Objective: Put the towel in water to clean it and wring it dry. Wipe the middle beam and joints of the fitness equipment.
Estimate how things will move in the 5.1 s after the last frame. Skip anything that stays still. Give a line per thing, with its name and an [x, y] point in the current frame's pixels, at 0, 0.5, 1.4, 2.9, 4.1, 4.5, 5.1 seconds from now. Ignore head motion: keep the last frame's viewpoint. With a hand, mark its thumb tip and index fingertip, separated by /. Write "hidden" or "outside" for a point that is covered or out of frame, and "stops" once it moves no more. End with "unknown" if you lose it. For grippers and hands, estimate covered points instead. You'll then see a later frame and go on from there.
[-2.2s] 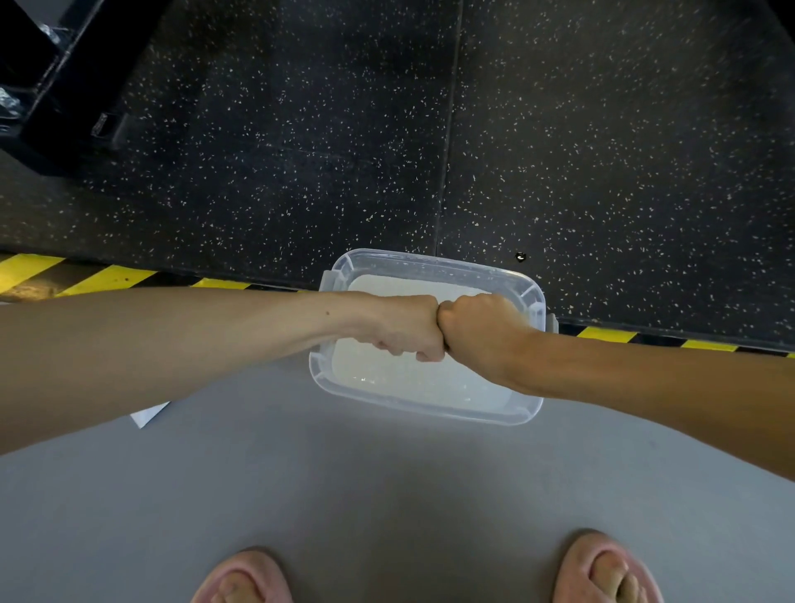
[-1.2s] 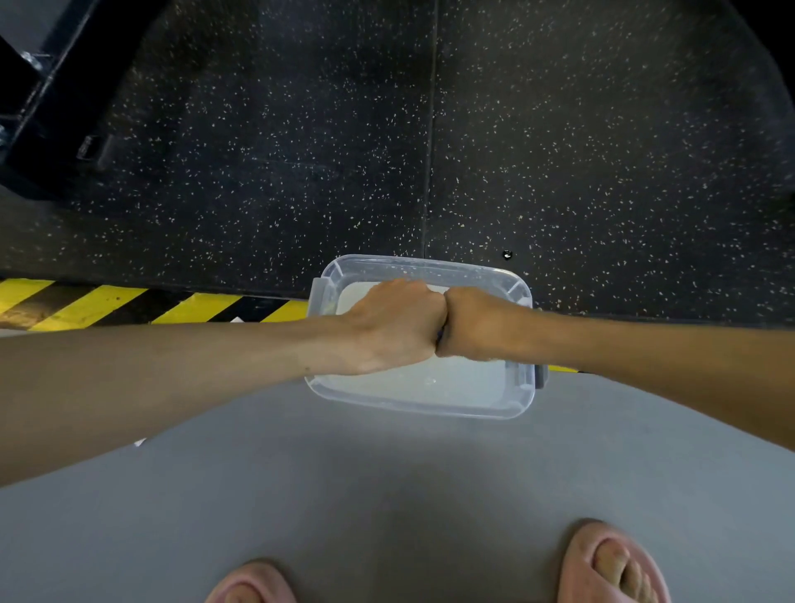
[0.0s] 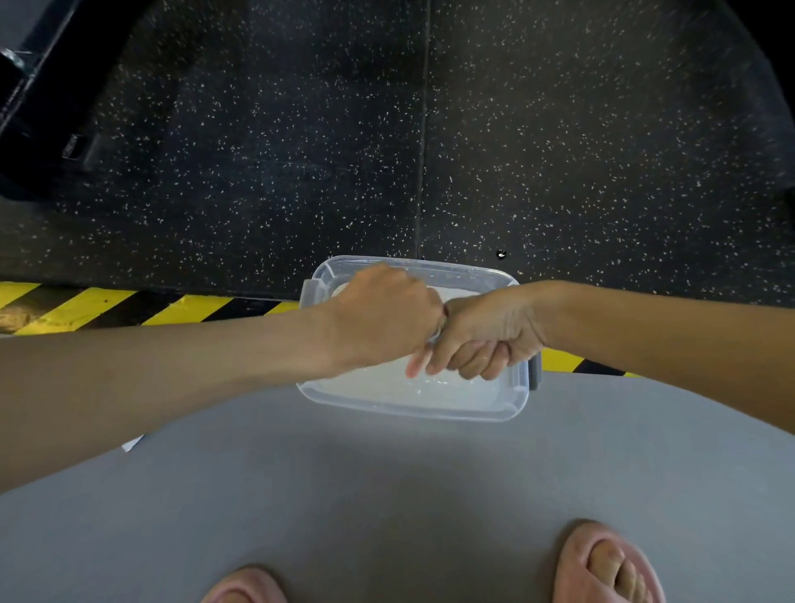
left hand: [424, 300]/[415, 314] [415, 371]/[399, 330] [425, 384]/[408, 346] unknown
right hand: [433, 375]/[430, 368] [427, 306]/[391, 267] [427, 318]/[404, 281] unknown

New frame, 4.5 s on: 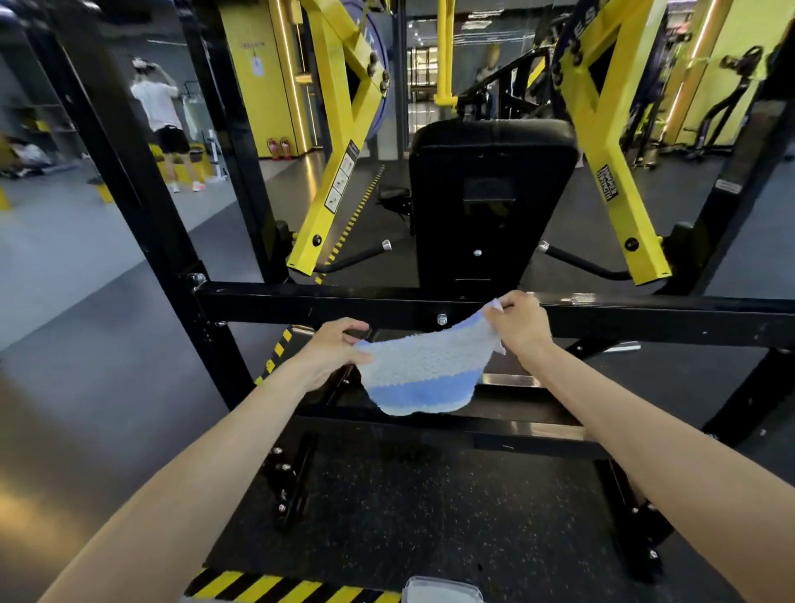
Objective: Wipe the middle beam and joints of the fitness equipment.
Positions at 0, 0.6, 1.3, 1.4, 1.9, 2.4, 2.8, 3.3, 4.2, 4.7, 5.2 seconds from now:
blue and white towel: [426, 369] [458, 358] [368, 362] [348, 354] [313, 351] [291, 315] [278, 306] [210, 277] [261, 284] [248, 280] [220, 287]
left hand: [367, 366]/[367, 333] [387, 344]/[391, 347] [357, 317]/[364, 328] [330, 301]/[343, 313] [295, 341]/[313, 346] [263, 314]/[268, 300] [246, 297]/[272, 300] [194, 293]/[202, 279] [247, 302]/[259, 289] [238, 294]/[245, 287] [216, 312]/[215, 292]
right hand: [491, 308]/[493, 310] [515, 341]/[519, 339] [357, 315]/[364, 337] [332, 323]/[342, 330] [327, 317]/[318, 321] [316, 313]/[305, 289] [309, 311]/[288, 301] [284, 325]/[281, 287] [300, 339]/[297, 297] [303, 343]/[297, 298] [304, 343]/[296, 298]

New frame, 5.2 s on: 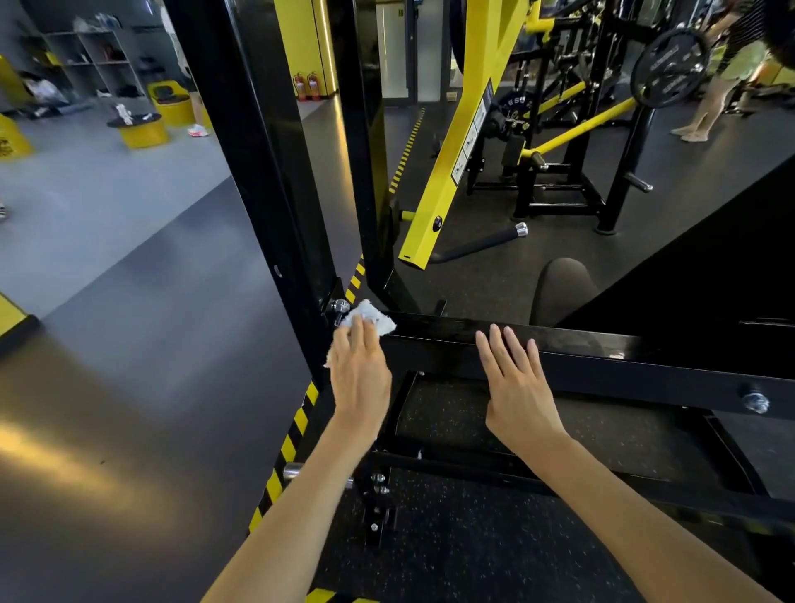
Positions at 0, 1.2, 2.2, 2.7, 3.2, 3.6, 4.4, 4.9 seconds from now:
blue and white towel: [368, 320] [519, 333] [470, 319] [555, 326] [667, 329] [559, 309] [620, 327] [600, 291]
left hand: [366, 360]/[361, 328] [499, 355]/[516, 329] [461, 333]/[464, 320] [546, 333]/[547, 328] [651, 361]/[654, 339] [546, 315]/[546, 319] [608, 336]/[603, 329] [589, 298]/[579, 296]
right hand: [503, 415]/[488, 343] [637, 404]/[637, 343] [631, 421]/[630, 356] [635, 423]/[630, 356] [745, 429]/[747, 356] outside outside outside

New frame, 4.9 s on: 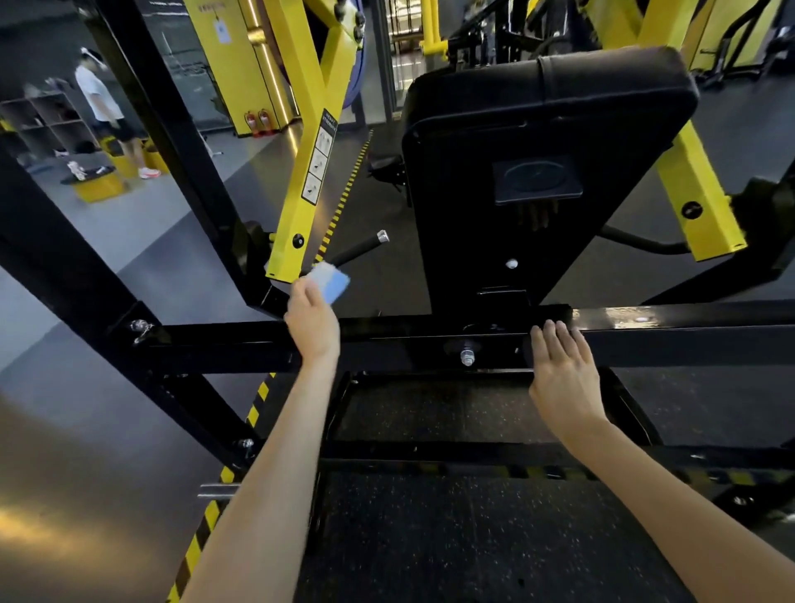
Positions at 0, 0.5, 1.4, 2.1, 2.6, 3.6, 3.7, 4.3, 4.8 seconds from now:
blue and white towel: [327, 283] [440, 289] [452, 336] [339, 324] [330, 332] [492, 328] [472, 315] [516, 329] [567, 318]
left hand: [308, 291]/[316, 290] [414, 288]/[426, 286] [442, 309]/[459, 311] [350, 360]/[356, 318] [346, 357]/[355, 324] [512, 359]/[520, 321] [470, 353]/[479, 320] [547, 358]/[544, 311] [559, 355]/[591, 323]
right hand: [555, 390]/[550, 341] [559, 391]/[553, 343] [476, 306]/[473, 322] [500, 372]/[503, 327] [548, 380]/[551, 328] [574, 388]/[553, 333] [577, 391]/[553, 330] [668, 400]/[662, 329] [670, 405]/[661, 331]

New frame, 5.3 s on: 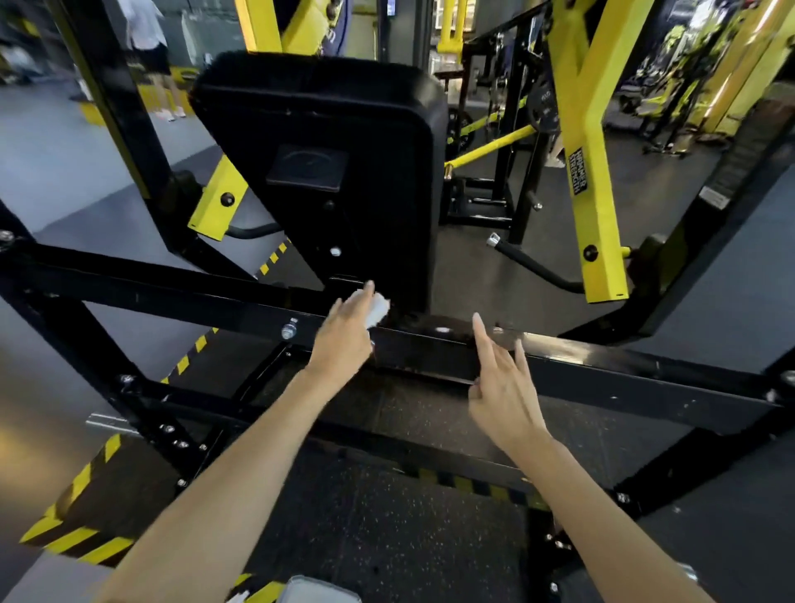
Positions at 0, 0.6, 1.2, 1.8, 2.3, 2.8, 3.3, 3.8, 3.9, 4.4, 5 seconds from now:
blue and white towel: [374, 308] [480, 330] [419, 315] [472, 346] [409, 324] [472, 330] [425, 345] [487, 317] [442, 306] [444, 306] [585, 327]
left hand: [355, 329]/[364, 286] [470, 355]/[497, 331] [416, 347]/[430, 315] [439, 367]/[480, 334] [383, 351]/[407, 313] [449, 333]/[468, 324] [427, 342]/[428, 328] [464, 317]/[460, 318] [427, 310]/[421, 314] [433, 308]/[424, 311] [578, 336]/[567, 330]
right hand: [484, 391]/[480, 320] [536, 431]/[529, 363] [532, 420]/[532, 347] [537, 424]/[532, 354] [541, 417]/[536, 351] [503, 349]/[501, 338] [462, 345]/[463, 329] [556, 364]/[563, 350] [558, 366]/[567, 347] [559, 375]/[565, 349] [636, 399]/[646, 367]

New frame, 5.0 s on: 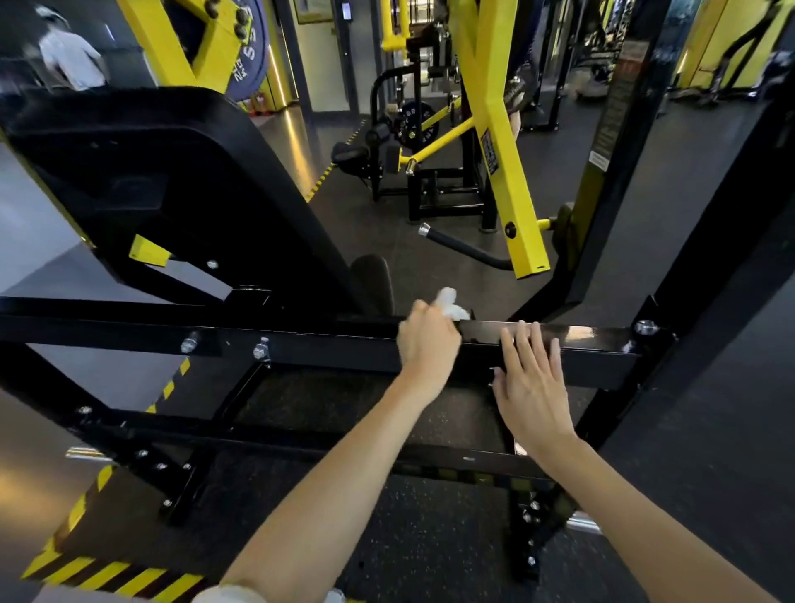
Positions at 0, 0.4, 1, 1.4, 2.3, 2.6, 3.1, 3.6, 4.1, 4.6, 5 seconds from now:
blue and white towel: [450, 306] [458, 306] [445, 308] [495, 313] [351, 326] [323, 297] [339, 286] [488, 317] [477, 311] [541, 313] [582, 317]
left hand: [440, 315]/[437, 311] [445, 315]/[448, 313] [426, 315]/[419, 321] [492, 309]/[485, 324] [343, 318]/[352, 313] [314, 308]/[313, 309] [331, 289]/[331, 290] [474, 333]/[492, 319] [465, 334]/[487, 304] [531, 331]/[547, 308] [570, 330]/[581, 329]
right hand: [504, 369]/[514, 336] [513, 394]/[512, 342] [514, 406]/[513, 342] [513, 383]/[512, 343] [444, 304]/[441, 292] [487, 357]/[490, 322] [524, 370]/[518, 328] [585, 400]/[578, 345] [627, 401]/[616, 344] [642, 412]/[651, 354] [655, 416]/[651, 360]

